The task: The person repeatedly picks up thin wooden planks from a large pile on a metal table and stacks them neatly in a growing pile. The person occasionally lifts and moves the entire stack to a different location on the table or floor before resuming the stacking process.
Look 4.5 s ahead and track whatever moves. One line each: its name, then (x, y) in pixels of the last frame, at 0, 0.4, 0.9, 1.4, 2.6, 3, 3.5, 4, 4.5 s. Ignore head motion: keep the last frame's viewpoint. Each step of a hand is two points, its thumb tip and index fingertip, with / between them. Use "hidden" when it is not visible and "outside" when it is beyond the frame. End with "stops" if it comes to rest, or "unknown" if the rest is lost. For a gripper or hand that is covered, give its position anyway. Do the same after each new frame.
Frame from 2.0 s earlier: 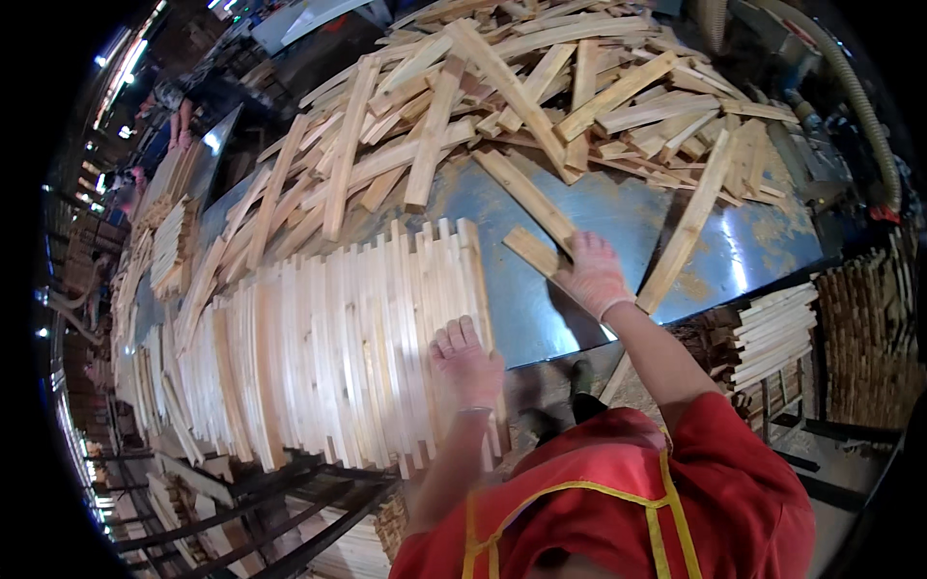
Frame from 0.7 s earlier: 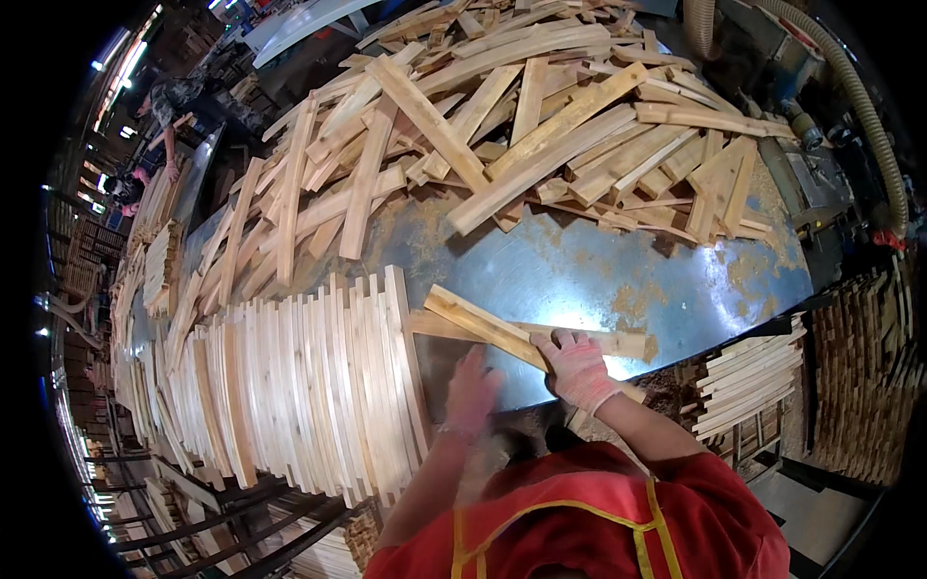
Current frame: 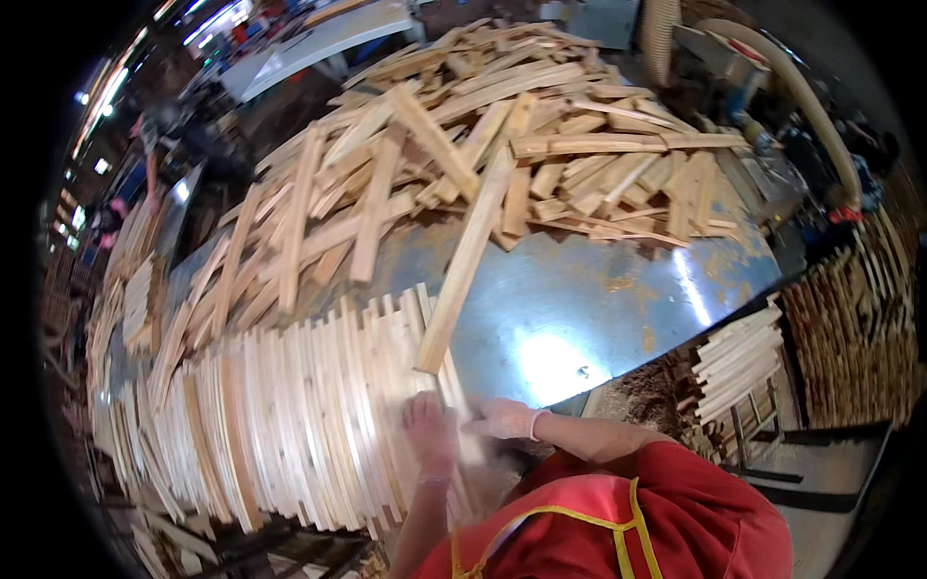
pair of wooden planks: (455, 405) (448, 377) (448, 377) (448, 377) hidden hidden hidden hidden hidden
pale wooden plank: (466, 261) (474, 242) (470, 340) (465, 372) hidden hidden hidden hidden hidden
yellowish wooden plank: (630, 143) (630, 143) (510, 187) (512, 286) (315, 399) (257, 450) stops
bundle of wooden planks: hidden hidden hidden hidden (442, 397) (442, 397) (448, 402) (478, 361) (411, 206)
left hand: (458, 415)/(432, 396) (468, 408)/(435, 387) (495, 390)/(478, 378) (485, 417)/(461, 393) (335, 426)/(322, 417) (277, 481)/(264, 472) (419, 505)/(427, 495) (443, 387)/(422, 401) (402, 331)/(310, 316)
right hand: (473, 429)/(474, 395) (474, 257)/(471, 252) (520, 185)/(497, 146) (563, 362)/(552, 322) (487, 323)/(486, 285) (485, 404)/(492, 370) (488, 390)/(493, 357) (492, 338)/(499, 314) (521, 232)/(519, 187)

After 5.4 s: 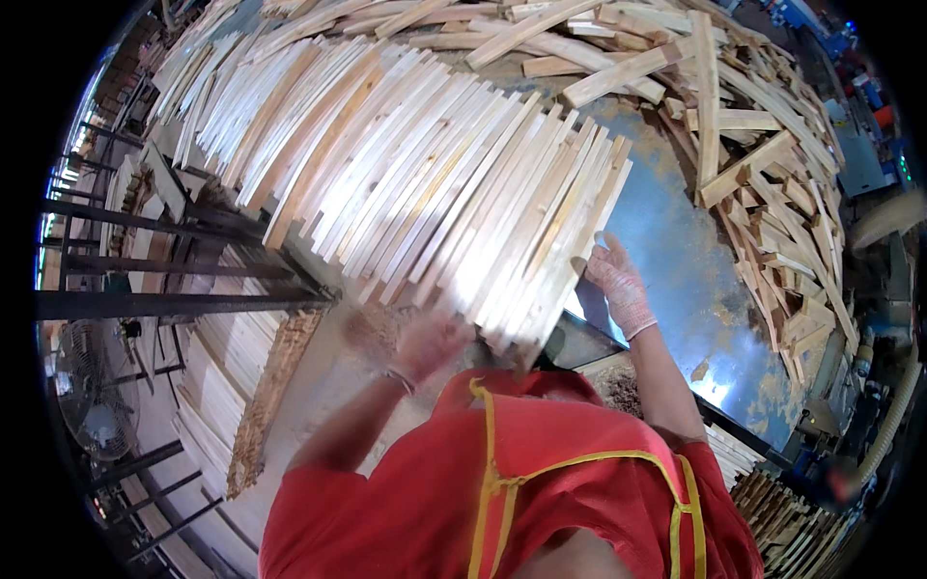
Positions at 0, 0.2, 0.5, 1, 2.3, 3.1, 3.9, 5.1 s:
bundle of wooden planks: (533, 239) (529, 244) (531, 232) (517, 224) (480, 218) stops
thin yellow-edged plank: hidden hidden (561, 256) (569, 235) (598, 197) (577, 201) (574, 215) (609, 223)
pale wooden plank: hidden hidden hidden (545, 232) (584, 191) (455, 187) (422, 193) (385, 184)
left hand: (468, 333)/(457, 336) (474, 334)/(485, 342) (460, 334)/(474, 336) (476, 312)/(482, 298) (510, 307)/(504, 277) (398, 257)/(401, 223) (340, 277)/(345, 281) (381, 97)/(367, 82)
right hand: (590, 268)/(601, 241) (582, 275)/(581, 244) (575, 280)/(568, 251) (565, 214)/(572, 206) (562, 215)/(557, 206) (555, 228)/(571, 214) (552, 226)/(568, 219) (575, 277)/(593, 253)

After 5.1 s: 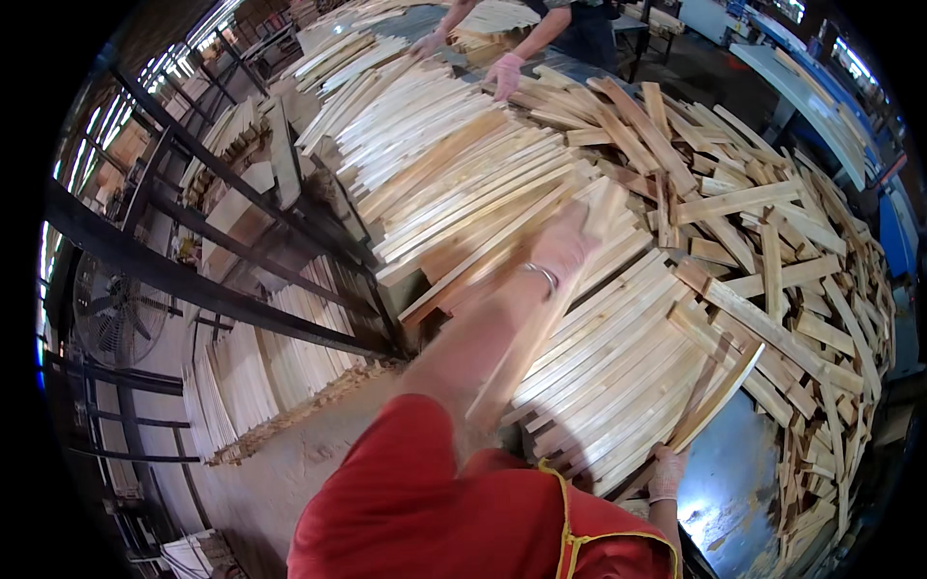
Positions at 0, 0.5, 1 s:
thin yellow-edged plank: (705, 414) (707, 416) (693, 428)
pale wooden plank: (543, 304) (548, 268) (486, 215)
left hand: (596, 237)/(584, 208) (511, 309)/(516, 280) (446, 250)/(450, 226)

